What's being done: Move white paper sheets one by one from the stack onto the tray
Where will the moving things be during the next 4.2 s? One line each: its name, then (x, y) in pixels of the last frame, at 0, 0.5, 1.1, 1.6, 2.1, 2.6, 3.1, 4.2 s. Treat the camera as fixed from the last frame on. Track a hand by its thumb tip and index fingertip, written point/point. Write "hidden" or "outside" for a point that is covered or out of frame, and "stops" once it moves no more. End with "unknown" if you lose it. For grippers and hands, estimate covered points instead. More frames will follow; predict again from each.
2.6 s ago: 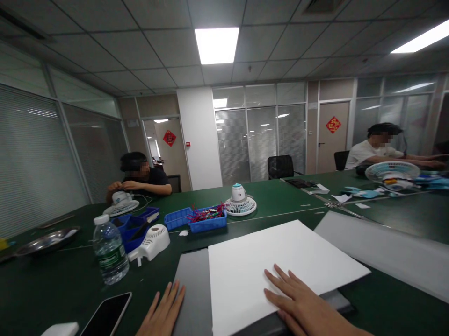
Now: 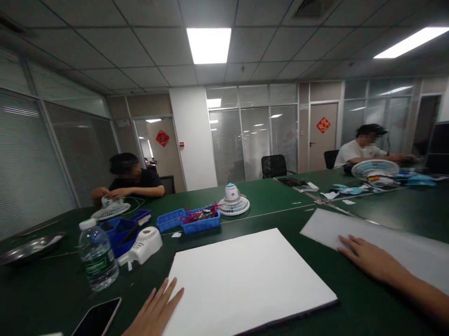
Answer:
translucent white sheet: (375, 247) (376, 250) (296, 273) (242, 279) (233, 283) (239, 281) (239, 281) hidden
translucent white sheet: hidden hidden (316, 249) (316, 249) (316, 249) (316, 249) (357, 250) (229, 278)
right hand: (342, 245)/(341, 236) (348, 242)/(347, 242) (258, 302)/(253, 276) (207, 334)/(201, 298) (198, 335)/(194, 297) (325, 244)/(334, 234) (328, 244)/(325, 244) outside/(197, 325)

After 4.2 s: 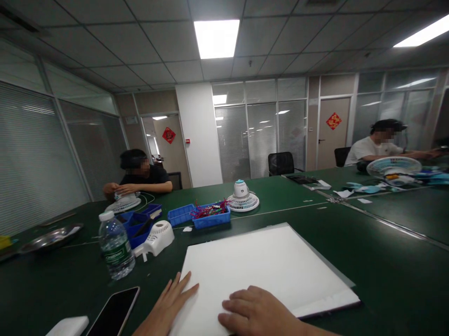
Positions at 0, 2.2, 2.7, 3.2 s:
black flat panel (tray): (326, 312) (322, 320) (369, 293) (427, 301)
opaque white sheet: (256, 275) (283, 276) (395, 287) outside
translucent white sheet: (260, 273) (309, 267) outside outside
left hand: outside/(197, 288) (202, 328)/(215, 303) (292, 279)/(295, 273) (358, 279)/(363, 268)
right hand: outside/(223, 317) (368, 272)/(345, 254) unknown

